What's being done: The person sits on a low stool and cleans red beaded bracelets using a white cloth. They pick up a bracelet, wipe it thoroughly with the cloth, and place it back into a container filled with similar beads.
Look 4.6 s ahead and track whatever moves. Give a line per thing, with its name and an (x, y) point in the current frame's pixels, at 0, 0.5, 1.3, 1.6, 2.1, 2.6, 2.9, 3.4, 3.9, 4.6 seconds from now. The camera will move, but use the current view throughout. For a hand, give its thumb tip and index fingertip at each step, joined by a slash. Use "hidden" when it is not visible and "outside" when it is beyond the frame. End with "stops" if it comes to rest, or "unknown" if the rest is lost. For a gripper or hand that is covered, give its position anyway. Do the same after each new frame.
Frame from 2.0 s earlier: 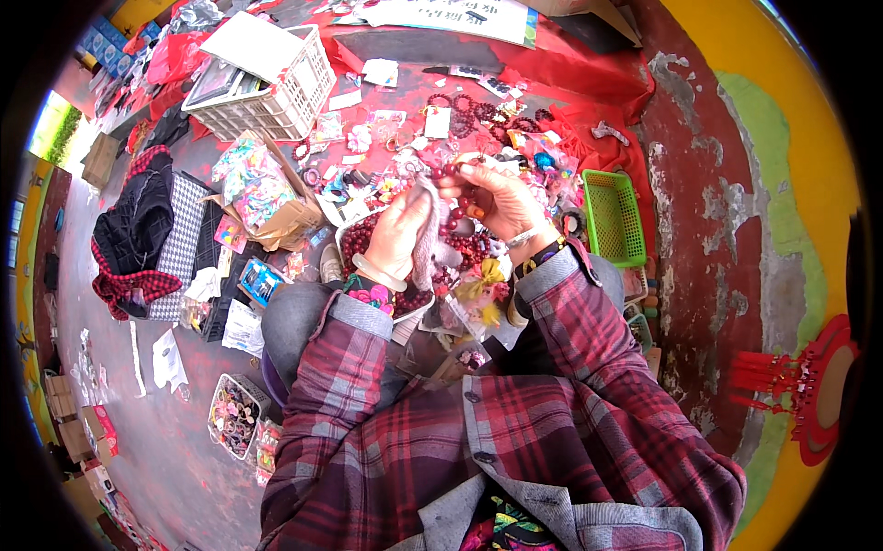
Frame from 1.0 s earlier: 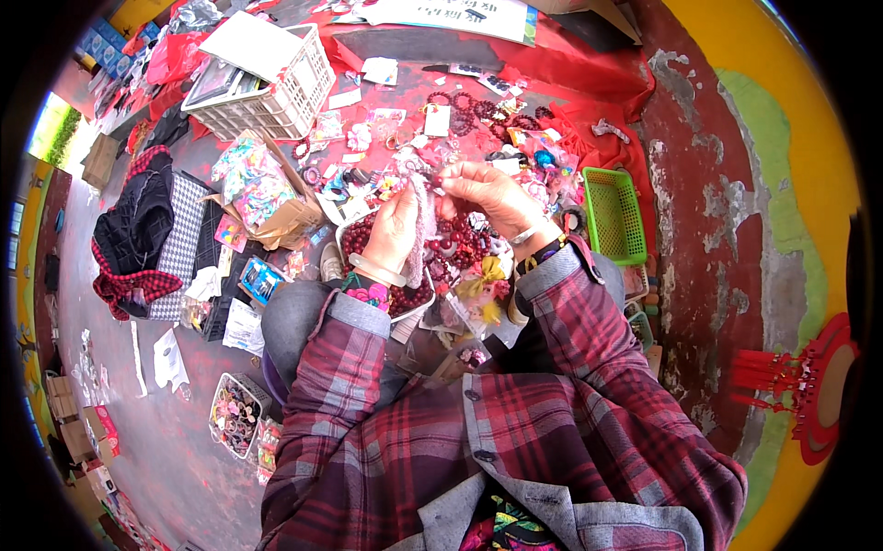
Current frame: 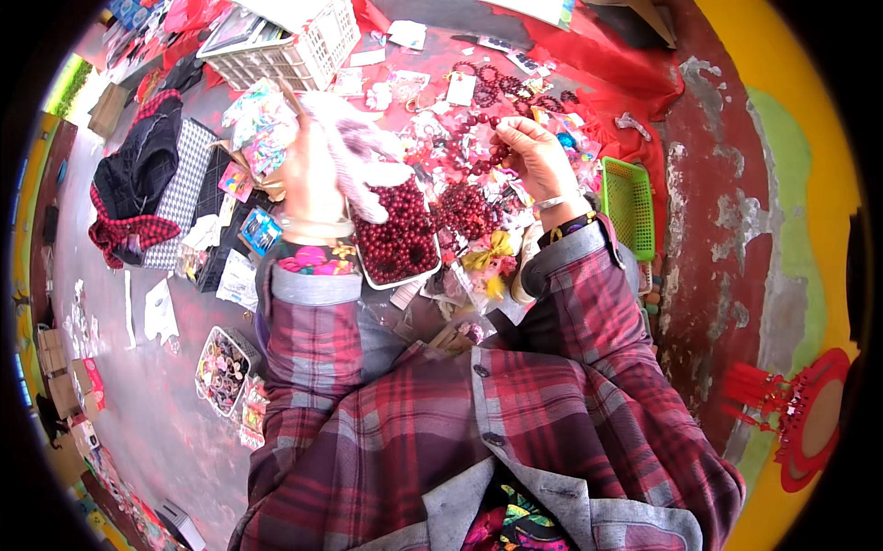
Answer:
pale pinkish-white cloth: (352, 149) (294, 169) (299, 172) (316, 167) (325, 168) (333, 159) (335, 147) (326, 145) (319, 202) (396, 189)
red beaded bracelet: (477, 145) (407, 239) hidden hidden hidden hidden hidden hidden hidden hidden
red beaded bracelet: hidden hidden hidden hidden hidden hidden (463, 207) (475, 152) (477, 140) (414, 152)
left hand: (306, 111)/(345, 107) (237, 140)/(257, 123) (247, 146)/(264, 129) (265, 137)/(285, 121) (278, 138)/(295, 125) (290, 130)/(310, 116) (293, 114)/(326, 102) (247, 138)/(286, 101) (384, 157)/(387, 132) (371, 136)/(419, 115)
right hand: (500, 129)/(498, 130) (411, 225)/(414, 226) (496, 240)/(501, 243) (478, 212)/(477, 208) (479, 208)/(478, 211) (459, 214)/(449, 195) (469, 214)/(470, 208) (479, 139)/(469, 144) (516, 121)/(483, 112) (438, 204)/(409, 179)

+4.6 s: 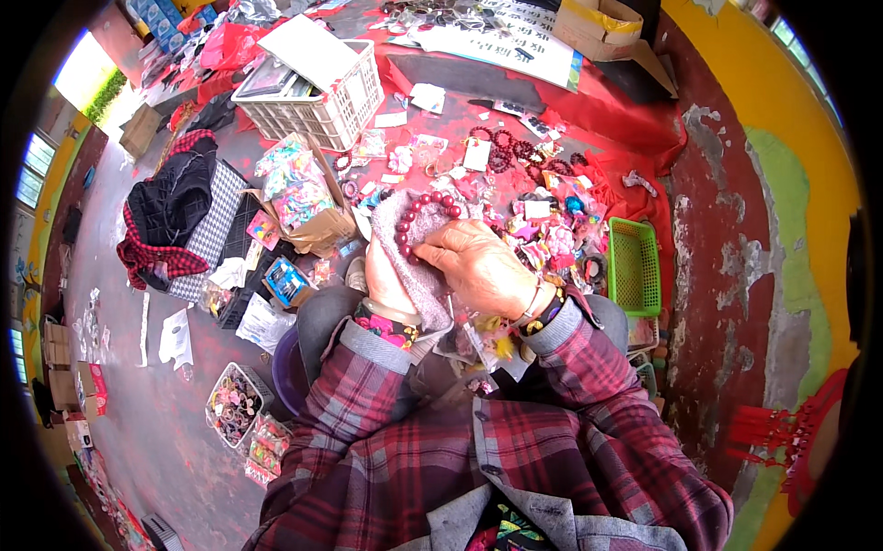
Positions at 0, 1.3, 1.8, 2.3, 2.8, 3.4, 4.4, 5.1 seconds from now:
pale pinkish-white cloth: (411, 259) (450, 233) (419, 265) (414, 266) (425, 255) (431, 256) (424, 240) (456, 231)
red beaded bracelet: (428, 226) (441, 243) hidden hidden hidden hidden (406, 232) (429, 237)
left hand: (392, 211)/(432, 194) (408, 215)/(450, 204) (404, 235)/(434, 222) (394, 240)/(422, 220) (398, 235)/(424, 214) (414, 234)/(446, 218) (382, 219)/(417, 203) (399, 220)/(434, 205)
right hand: (447, 272)/(423, 250) (489, 192)/(491, 187) (411, 272)/(416, 227) (415, 277)/(412, 238) (420, 267)/(423, 230) (433, 250)/(431, 218) (455, 234)/(434, 201) (511, 189)/(484, 188)

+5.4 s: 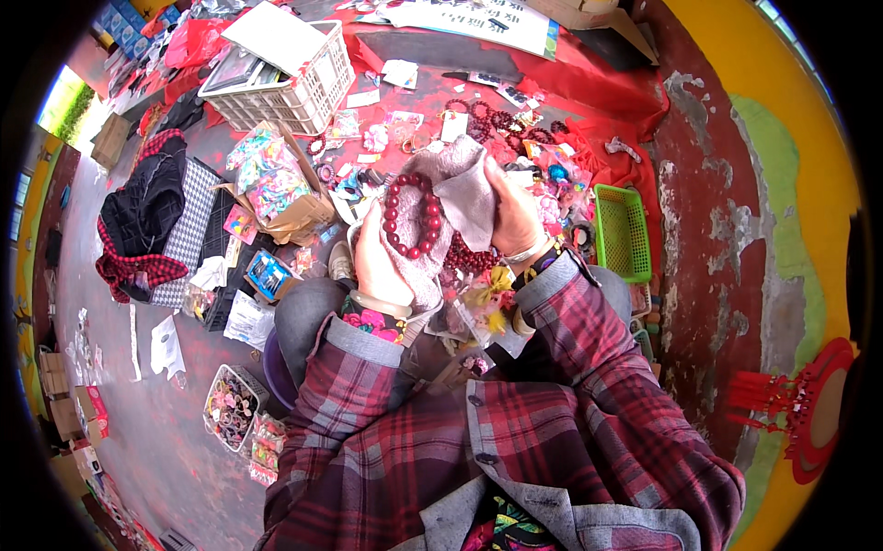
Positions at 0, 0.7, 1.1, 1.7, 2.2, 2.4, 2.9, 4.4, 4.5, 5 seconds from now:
pale pinkish-white cloth: (441, 207) (434, 230) (437, 228) (444, 231) (451, 214) (462, 214) (468, 197) (432, 216) (430, 214) (420, 218)
red beaded bracelet: (411, 215) (440, 226) (431, 210) (435, 227) (458, 214) (453, 195) hidden (472, 166) (466, 153) (465, 195)
left hand: (382, 198)/(414, 183) (402, 203)/(438, 197) (405, 207)/(426, 190) (413, 209)/(428, 208) (400, 203)/(413, 194) (412, 206)/(425, 194) (470, 273)/(476, 274) (389, 209)/(411, 177) (384, 219)/(404, 188) (407, 188)/(438, 169)
right hand: (490, 161)/(459, 157) (443, 196)/(443, 185) (456, 178)/(450, 184) (456, 181)/(445, 181) (482, 181)/(479, 174) (494, 161)/(488, 157) (495, 142)/(478, 142) (530, 142)/(484, 127) (528, 143)/(487, 130) (506, 157)/(479, 145)

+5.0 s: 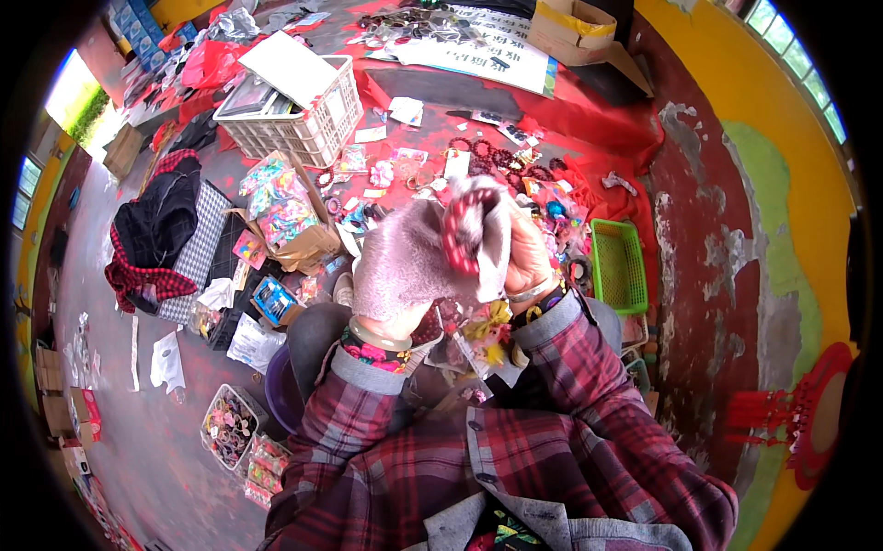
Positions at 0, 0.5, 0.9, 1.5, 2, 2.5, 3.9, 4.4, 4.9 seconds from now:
pale pinkish-white cloth: (425, 251) (433, 256) (409, 232) (421, 258) (426, 240) (413, 255) (406, 259) (410, 261) (419, 260)
red beaded bracelet: (466, 230) (431, 224) (405, 220) (441, 256) (412, 245) (424, 246) (424, 262) (429, 240) (443, 250)
left hand: (415, 223)/(442, 206) (432, 231)/(452, 219) (368, 213)/(386, 193) (388, 220)/(424, 205) (375, 212)/(399, 206) (420, 229)/(428, 228) (412, 238)/(414, 233) (418, 241)/(425, 245) (432, 228)/(440, 235)
right hand: (504, 196)/(480, 185) (477, 203)/(457, 203) (494, 203)/(462, 189) (408, 287)/(395, 264) (473, 203)/(438, 204) (447, 219)/(438, 216) (437, 230)/(429, 229) (446, 222)/(435, 223) (473, 217)/(458, 219)

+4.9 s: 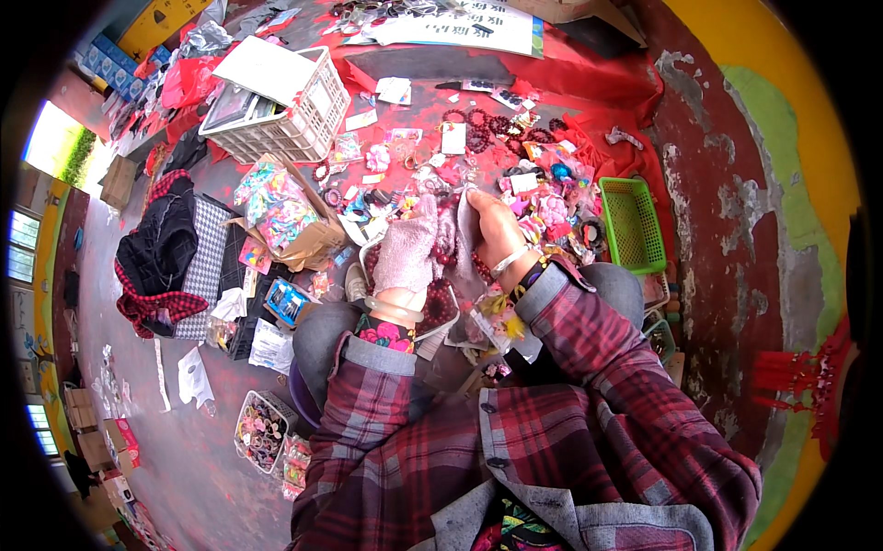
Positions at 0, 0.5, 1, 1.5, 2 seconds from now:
pale pinkish-white cloth: (421, 245) (410, 246) (416, 247) (392, 247) (408, 259)
red beaded bracelet: (444, 231) (430, 233) (441, 232) (421, 243) (454, 245)
left hand: (429, 210)/(440, 216) (406, 214)/(412, 206) (421, 217)/(432, 215) (397, 220)/(401, 212) (423, 225)/(438, 229)
right hand: (470, 193)/(455, 197) (439, 211)/(434, 220) (466, 205)/(449, 206) (432, 233)/(427, 208) (455, 214)/(450, 222)

